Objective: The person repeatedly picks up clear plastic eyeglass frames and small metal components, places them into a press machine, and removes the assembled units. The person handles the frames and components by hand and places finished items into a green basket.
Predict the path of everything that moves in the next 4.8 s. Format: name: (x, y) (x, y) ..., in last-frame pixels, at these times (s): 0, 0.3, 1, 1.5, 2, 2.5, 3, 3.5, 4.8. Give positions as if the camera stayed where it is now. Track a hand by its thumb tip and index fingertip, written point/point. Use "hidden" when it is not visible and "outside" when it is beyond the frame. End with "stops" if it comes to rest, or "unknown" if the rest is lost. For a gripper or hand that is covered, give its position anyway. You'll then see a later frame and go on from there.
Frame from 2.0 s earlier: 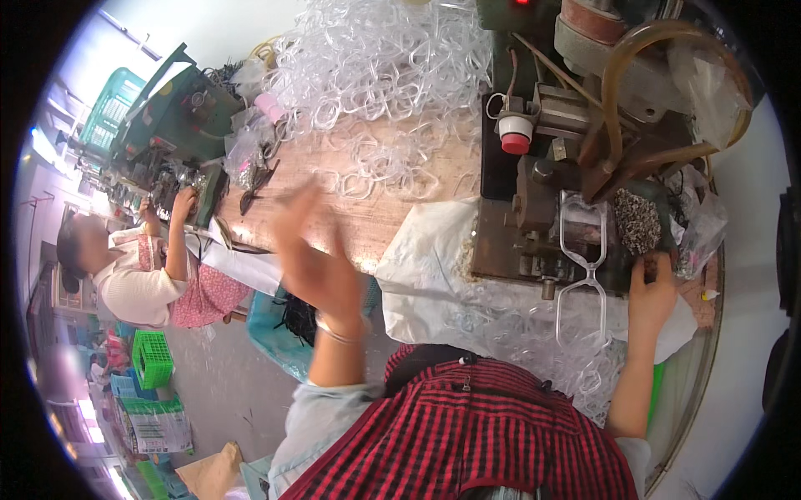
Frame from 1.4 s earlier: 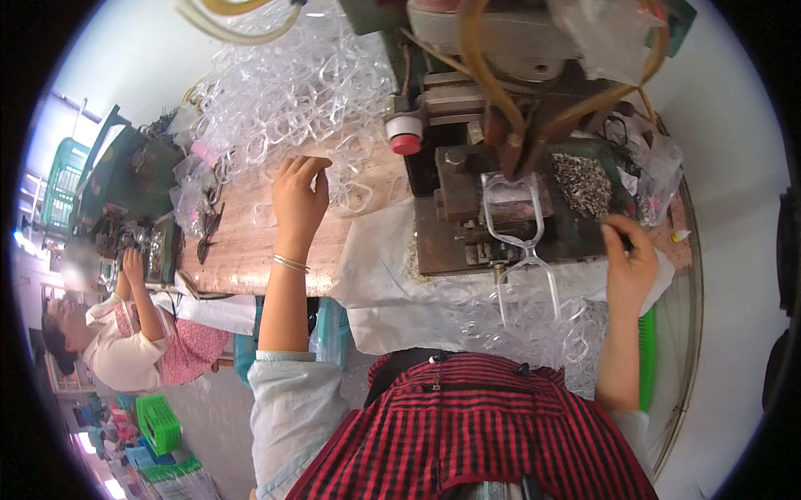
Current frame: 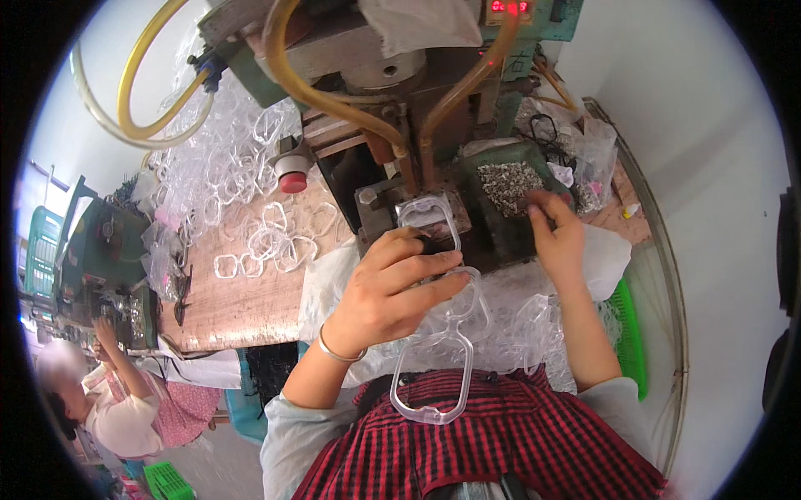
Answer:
clear plastic eyeglass frame: (438, 335) (437, 336) (369, 318) (333, 300) (271, 221) (417, 294) (447, 272) stops
left hand: (435, 299)/(461, 280) (431, 298)/(463, 275) (380, 308)/(388, 316) (322, 291)/(326, 304) (279, 187)/(255, 135) (412, 265)/(451, 306) (433, 233)/(468, 269) (319, 286)/(317, 273) (320, 197)/(285, 219)
right hand: (536, 208)/(534, 196) (539, 217)/(542, 208) (530, 208)/(527, 199) (500, 207)/(498, 193) (429, 200)/(436, 154) (535, 205)/(530, 192) (543, 217)/(543, 207) (546, 223)/(547, 216) (431, 196)/(442, 153)

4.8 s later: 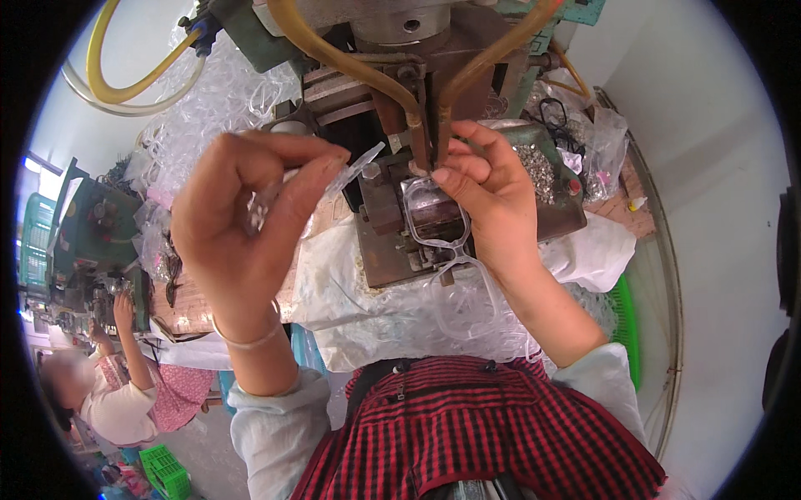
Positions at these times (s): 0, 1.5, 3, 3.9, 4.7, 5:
clear plastic eyeglass frame: (328, 185) (510, 224) hidden hidden hidden hidden
clear plastic eyeglass frame: hidden hidden hidden hidden (265, 200) (454, 408)
left hand: (317, 171)/(277, 194) (313, 178)/(312, 162) (444, 274)/(468, 256) (255, 296)/(244, 281) (248, 192)/(259, 197) (438, 409)/(459, 398)
right hand: (439, 173)/(452, 128) (546, 186)/(543, 175) (536, 209)/(527, 194) (550, 192)/(552, 182) (458, 175)/(472, 134) (434, 181)/(451, 128)

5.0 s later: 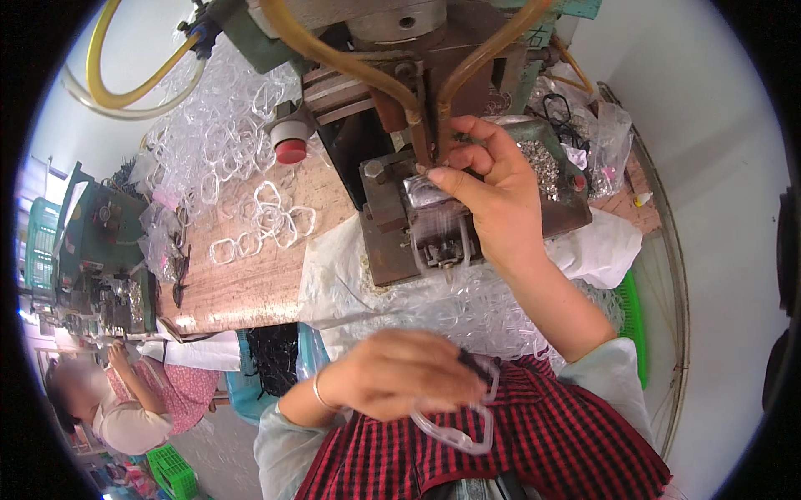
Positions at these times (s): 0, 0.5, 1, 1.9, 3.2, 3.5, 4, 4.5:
clear plastic eyeglass frame: (461, 406) (448, 256) (458, 248) (475, 247) hidden hidden hidden hidden
clear plastic eyeglass frame: hidden hidden hidden (241, 234) (455, 242) (456, 240) (461, 250) (461, 250)
clear plastic eyeglass frame: hidden hidden hidden hidden (454, 314) (456, 316) (455, 304) (335, 265)
left hand: (444, 407)/(465, 395) (440, 274)/(457, 261) (444, 271)/(464, 254) (237, 231)/(231, 221) (466, 232)/(489, 251) (467, 229)/(491, 246) (451, 346)/(453, 311) (338, 252)/(328, 242)
right hand: (438, 178)/(454, 125) (511, 194)/(502, 153) (555, 208)/(557, 193) (572, 200)/(572, 193) (544, 163)/(554, 139) (562, 196)/(563, 181) (543, 176)/(548, 170) (560, 208)/(559, 198)

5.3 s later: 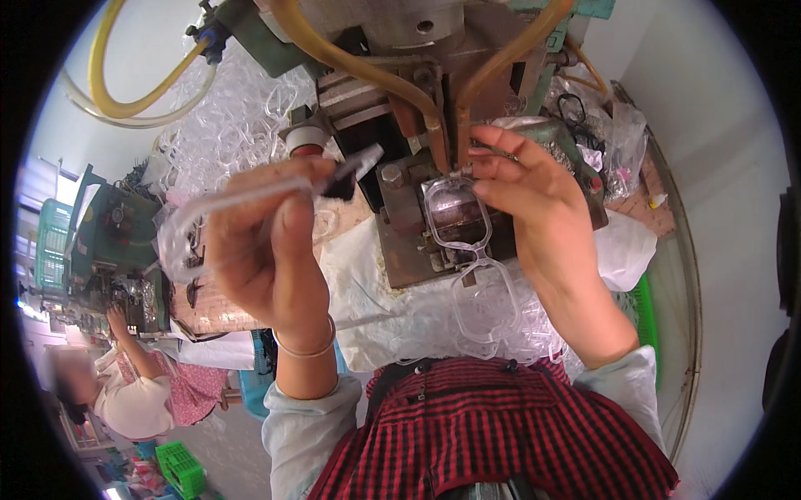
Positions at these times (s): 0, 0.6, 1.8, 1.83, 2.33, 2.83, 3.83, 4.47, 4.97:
clear plastic eyeglass frame: (285, 190) (474, 254) (480, 255) (480, 255) (480, 255) (480, 255) hidden hidden hidden
clear plastic eyeglass frame: hidden hidden (292, 194) (294, 189) (334, 239) (366, 335) hidden (515, 319) (495, 307)
bunch of clear eyeglass frames: (507, 325) (507, 325) (507, 325) (507, 325) (507, 325) (507, 325) (590, 326) stops
white plastic sheet: (400, 327) (400, 327) (400, 327) (400, 327) (400, 327) (394, 323) (523, 304) (511, 307) (480, 317)
left hand: (294, 197)/(295, 188) (472, 274)/(489, 258) (296, 188)/(285, 173) (299, 190)/(287, 175) (311, 210)/(305, 188) (360, 331)/(375, 337) (605, 345)/(591, 345) (519, 300)/(518, 317) (507, 312)/(528, 300)
right hand: (473, 178)/(478, 128) (583, 177)/(586, 162) (576, 190)/(574, 176) (563, 186)/(563, 170) (463, 177)/(470, 127) (614, 230)/(606, 211) (612, 344)/(615, 343) (568, 393)/(575, 384) (607, 301)/(606, 291)

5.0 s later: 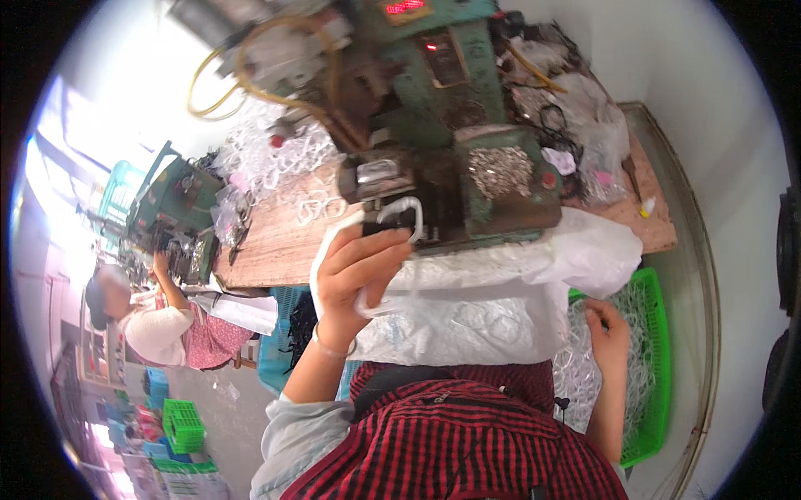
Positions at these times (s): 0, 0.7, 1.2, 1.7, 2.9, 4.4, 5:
clear plastic eyeglass frame: (394, 256) (396, 208) hidden hidden (396, 220) hidden hidden
clear plastic eyeglass frame: hidden hidden hidden (336, 198) (275, 135) (393, 216) (393, 216)
clear plastic eyeglass frame: hidden hidden hidden hidden hidden (275, 205) (314, 218)
left hand: (400, 260)/(405, 245) (379, 237)/(389, 222) (380, 214)/(384, 198) (354, 212)/(355, 211) (266, 145)/(271, 131) (277, 228)/(273, 220) (295, 206)/(296, 212)
right hand: (586, 318)/(588, 309) (521, 174)/(524, 158) unknown

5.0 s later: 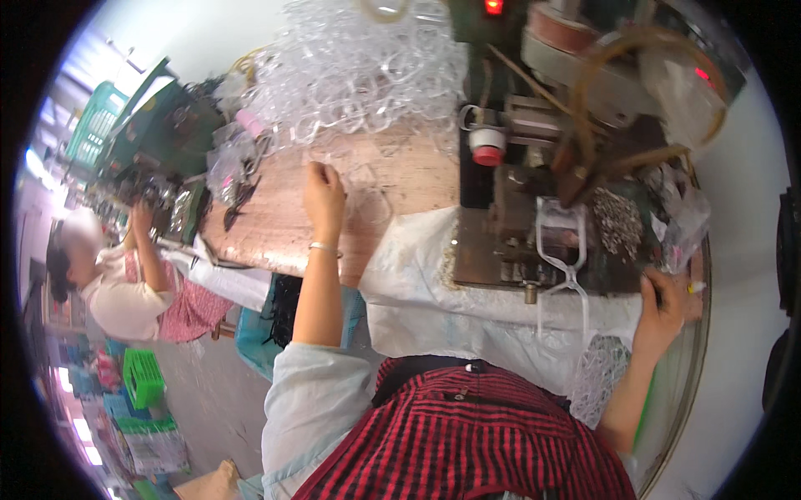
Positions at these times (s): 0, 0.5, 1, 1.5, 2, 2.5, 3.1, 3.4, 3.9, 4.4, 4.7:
clear plastic eyeglass frame: (350, 187) (452, 270) (551, 268) (560, 277) (561, 275) (561, 275) hidden hidden hidden hidden hidden
clear plastic eyeglass frame: hidden (373, 195) (373, 195) (373, 195) (373, 195) (361, 163) (491, 432) (446, 248) (479, 167) (493, 126) (549, 254)
left hand: (328, 167)/(327, 176) (447, 269)/(465, 264) (529, 305)/(558, 293) (536, 296)/(566, 285) (333, 186)/(313, 189) (370, 150)/(370, 160) (482, 412)/(503, 412) (437, 274)/(452, 252) (449, 188)/(465, 163) (451, 140)/(458, 119) (530, 286)/(551, 276)
right hand: (643, 279)/(645, 269) (567, 203)/(585, 172) (606, 220)/(614, 181) (627, 259)/(636, 247) (631, 238)/(632, 226) (612, 251)/(616, 237) (557, 202)/(574, 166) (560, 209)/(586, 175) (561, 209)/(581, 165) (565, 204)/(581, 163) (599, 237)/(610, 200)

